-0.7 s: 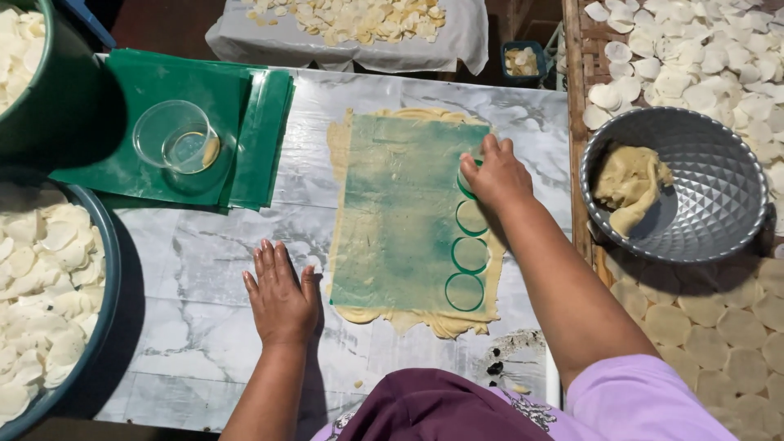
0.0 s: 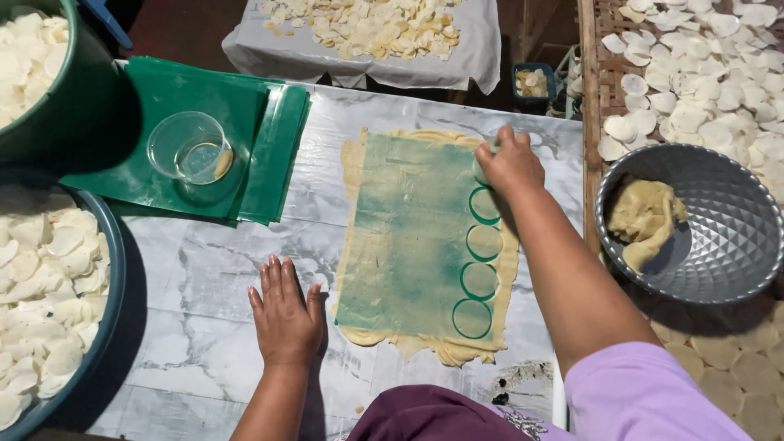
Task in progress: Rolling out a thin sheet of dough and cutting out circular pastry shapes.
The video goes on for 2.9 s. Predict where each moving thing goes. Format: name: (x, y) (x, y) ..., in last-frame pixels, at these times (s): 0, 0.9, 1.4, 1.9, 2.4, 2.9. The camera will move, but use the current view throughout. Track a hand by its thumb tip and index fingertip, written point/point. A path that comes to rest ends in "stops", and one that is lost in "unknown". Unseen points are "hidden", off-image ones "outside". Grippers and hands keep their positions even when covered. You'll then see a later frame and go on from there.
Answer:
small round dough cutter: (486, 163) (453, 155) (450, 154) (459, 179) (448, 182) (463, 195)
right hand: (482, 143)/(498, 142) (446, 129)/(463, 126) (442, 131)/(458, 131) (460, 158)/(471, 162) (443, 160)/(458, 154) (464, 171)/(472, 168)

